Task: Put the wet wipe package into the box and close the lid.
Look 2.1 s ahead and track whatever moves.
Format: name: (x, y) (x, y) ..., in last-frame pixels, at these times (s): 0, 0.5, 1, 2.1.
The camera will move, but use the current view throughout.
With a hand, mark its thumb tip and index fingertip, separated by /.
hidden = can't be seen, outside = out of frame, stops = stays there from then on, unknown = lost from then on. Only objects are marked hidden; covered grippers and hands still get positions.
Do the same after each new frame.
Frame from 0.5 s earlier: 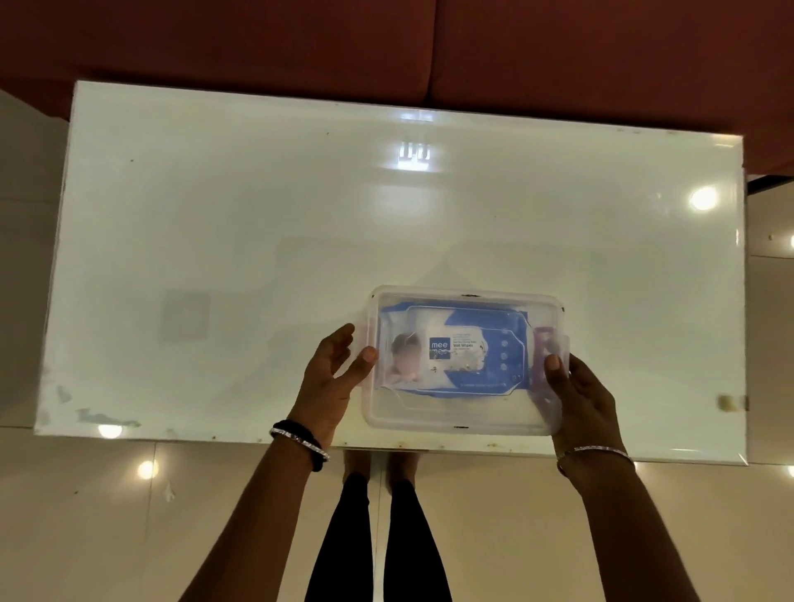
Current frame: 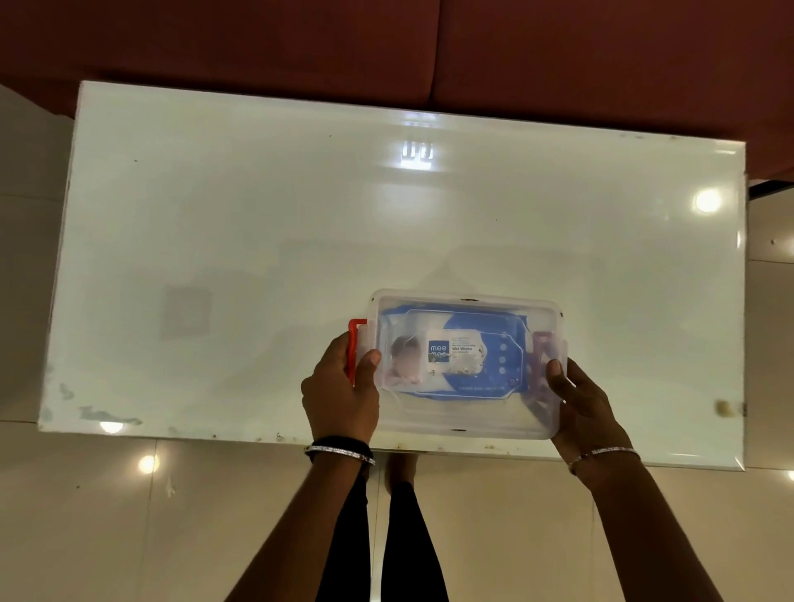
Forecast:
clear lidded plastic box with red latches: (466, 365) (464, 364) (462, 365) (435, 263)
left hand: (372, 345)/(355, 332) (373, 350)/(354, 322) (376, 354)/(357, 324) (345, 246)/(329, 222)
right hand: (555, 363)/(537, 342) (551, 361)/(537, 340) (558, 362)/(575, 341) (526, 263)/(545, 243)

